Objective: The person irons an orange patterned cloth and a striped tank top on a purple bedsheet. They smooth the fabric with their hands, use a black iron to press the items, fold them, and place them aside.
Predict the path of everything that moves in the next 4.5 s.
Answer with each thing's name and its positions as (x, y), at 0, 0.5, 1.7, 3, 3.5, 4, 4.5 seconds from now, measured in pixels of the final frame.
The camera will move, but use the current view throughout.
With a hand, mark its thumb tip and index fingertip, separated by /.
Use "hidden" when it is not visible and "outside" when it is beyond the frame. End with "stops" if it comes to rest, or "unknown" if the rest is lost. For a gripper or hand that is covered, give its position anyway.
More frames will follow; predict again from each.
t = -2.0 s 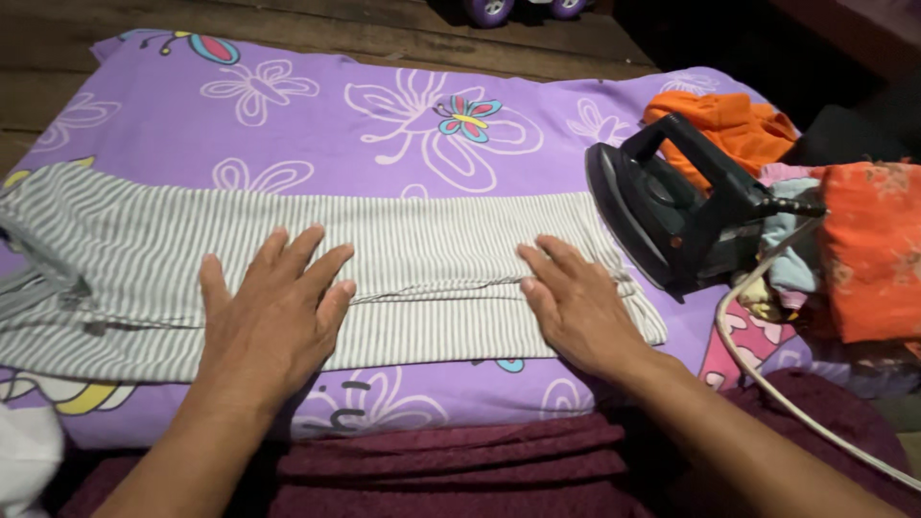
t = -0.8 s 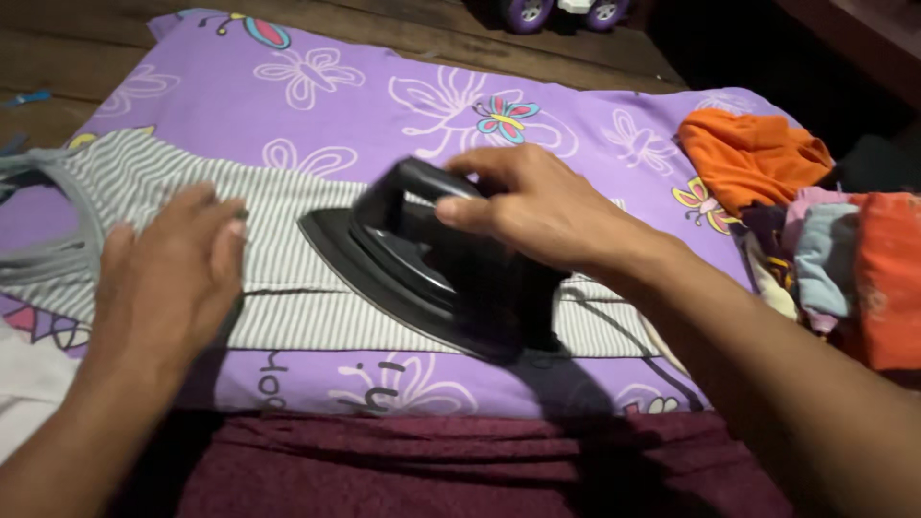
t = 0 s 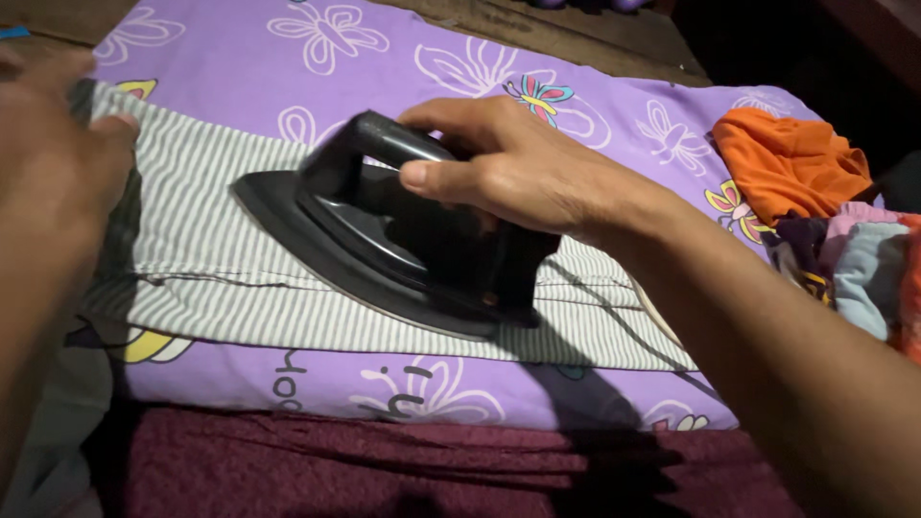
black clothes iron: (396, 233) (254, 214) (526, 295) (720, 252) (806, 246) stops
grey striped tank top: (252, 266) (262, 316) (336, 249) (392, 262) (390, 256) (404, 248) (517, 271)
left hand: (100, 140)/(80, 97) (64, 198)/(74, 157) (159, 229)/(130, 182) (157, 270)/(132, 237) (148, 237)/(131, 263) (172, 163)/(134, 160) (506, 318)/(534, 239)
right hand: (398, 178)/(382, 154) (233, 121)/(248, 94) (547, 220)/(518, 183) (745, 177)/(752, 167) (568, 232)/(561, 186) (461, 269)/(447, 241) (633, 229)/(568, 211)

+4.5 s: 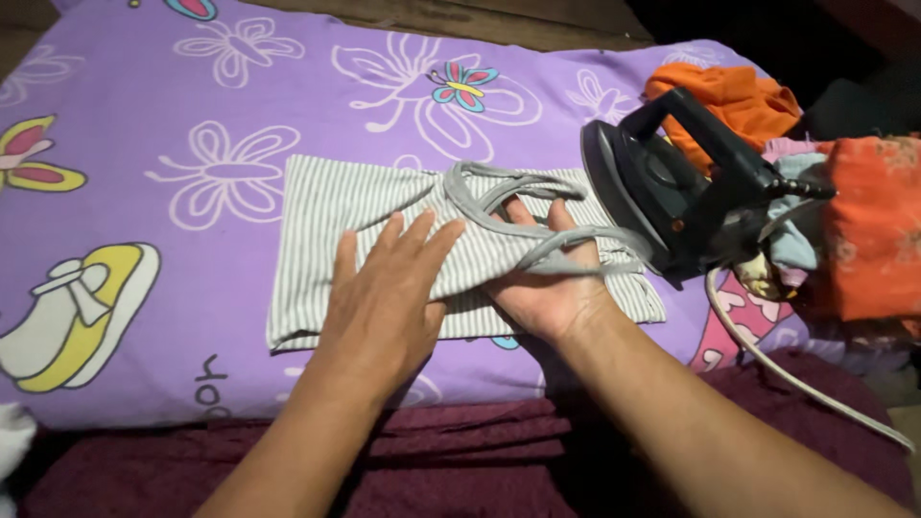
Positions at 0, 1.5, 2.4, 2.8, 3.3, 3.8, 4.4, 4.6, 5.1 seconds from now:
left hand: (443, 299)/(459, 218) (381, 226)/(364, 184) (443, 287)/(441, 237) (439, 291)/(441, 243) (422, 253)/(425, 221) (435, 262)/(426, 211) (444, 249)/(411, 187) (473, 252)/(461, 203) (395, 260)/(367, 213)
right hand: (559, 200)/(498, 190) (575, 192)/(574, 182) (586, 187)/(574, 181) (500, 187)/(502, 170) (485, 192)/(482, 161) (492, 156)/(489, 162) (499, 180)/(500, 160) (480, 197)/(472, 184) (684, 132)/(702, 126)

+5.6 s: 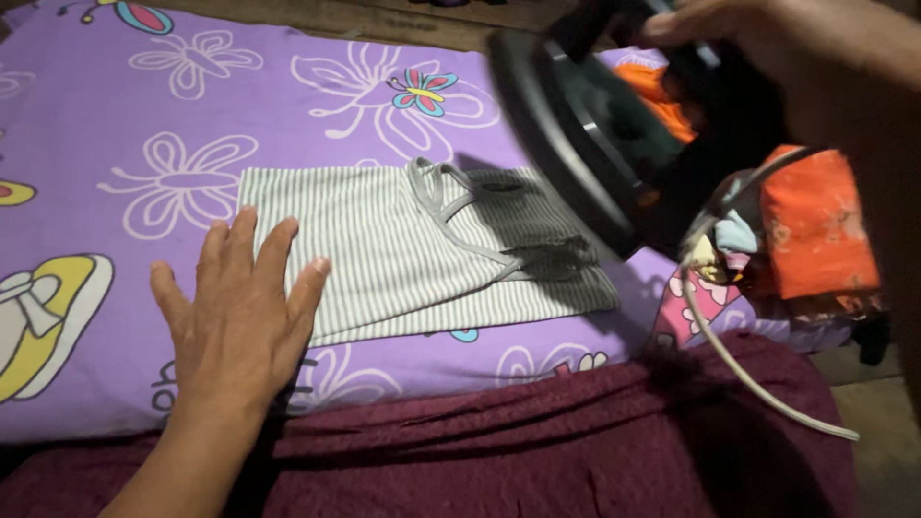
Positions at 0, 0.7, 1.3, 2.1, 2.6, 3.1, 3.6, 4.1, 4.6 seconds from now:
black clothes iron: (626, 129) (342, 251) (509, 211) (359, 232) (312, 312) (427, 241) (626, 196) (648, 189) (648, 189)
grey striped tank top: (410, 252) (319, 305) (319, 305) (319, 305) (319, 305) (319, 305) (319, 305) (411, 246) (443, 214)
left hand: (318, 269)/(283, 221) (270, 272)/(232, 224) (272, 278)/(263, 235) (272, 274)/(240, 224) (166, 252)/(127, 215) (321, 266)/(304, 224) (316, 261)/(296, 220) (293, 241)/(285, 236) (377, 166)/(356, 133)
right hand: (652, 37)/(651, 53) (355, 181)/(360, 179) (510, 138)/(531, 133) (356, 138)/(382, 144) (324, 229)/(325, 201) (421, 161)/(444, 145) (632, 132)/(648, 132) (462, 255)/(472, 169) (419, 232)/(418, 198)

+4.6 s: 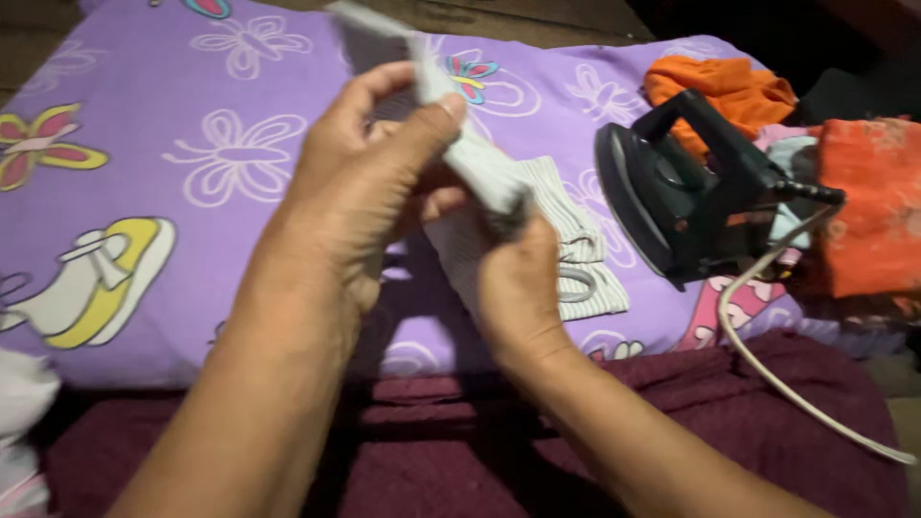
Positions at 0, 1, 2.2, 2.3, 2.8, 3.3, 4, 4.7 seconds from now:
black clothes iron: (688, 184) (688, 184) (534, 222) (530, 269) (548, 215) (613, 267) (528, 263) (650, 210)
grey striped tank top: (489, 194) (535, 231) (473, 283) (473, 283) (465, 250) (495, 247) (443, 168) (518, 236)
left hand: (433, 141)/(411, 111) (509, 293)/(488, 220) (434, 286)/(402, 242) (421, 286)/(393, 250) (480, 308)/(464, 258) (483, 330)/(465, 260) (471, 318)/(443, 279) (479, 318)/(473, 263)
right hand: (464, 211)/(465, 178) (720, 148)/(748, 98) (539, 150)/(530, 161) (534, 192)/(515, 184) (550, 134)/(567, 123) (630, 187)/(610, 184) (545, 191)/(525, 166) (657, 139)/(667, 131)

